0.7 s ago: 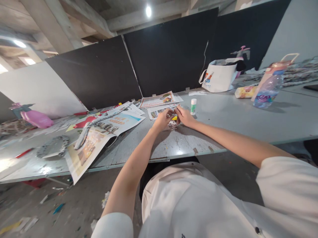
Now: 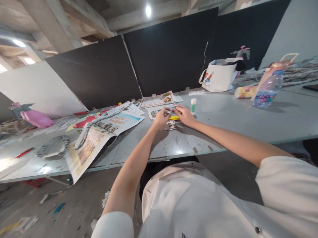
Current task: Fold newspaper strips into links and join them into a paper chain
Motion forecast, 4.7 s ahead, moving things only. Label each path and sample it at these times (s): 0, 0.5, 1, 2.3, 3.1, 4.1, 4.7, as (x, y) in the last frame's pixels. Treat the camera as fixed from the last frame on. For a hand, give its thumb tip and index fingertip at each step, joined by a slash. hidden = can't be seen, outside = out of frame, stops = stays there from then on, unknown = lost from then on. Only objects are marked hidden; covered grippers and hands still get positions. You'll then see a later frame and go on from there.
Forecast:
left hand: (171, 115)/(171, 112) (168, 111)/(168, 111) (170, 109)/(168, 112) (171, 109)/(169, 109) (171, 109)/(169, 109) (172, 110)/(171, 109) (173, 111)/(171, 109)

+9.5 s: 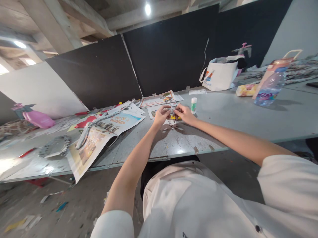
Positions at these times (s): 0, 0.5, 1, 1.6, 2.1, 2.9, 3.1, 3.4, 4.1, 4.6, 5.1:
left hand: (173, 109)/(171, 108) (173, 110)/(172, 109) (172, 112)/(173, 109) (172, 112)/(172, 108) (170, 113)/(171, 108) (170, 114)/(171, 109) (170, 114)/(171, 109) (170, 114)/(171, 109) (170, 115)/(172, 110) (169, 117)/(172, 111) (170, 113)/(171, 110)

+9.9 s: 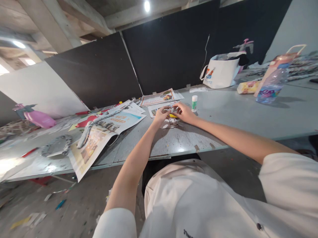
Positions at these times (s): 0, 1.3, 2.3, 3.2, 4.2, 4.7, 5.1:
right hand: (171, 113)/(172, 108) (172, 109)/(176, 114) (174, 107)/(178, 114) (172, 112)/(178, 116) stops

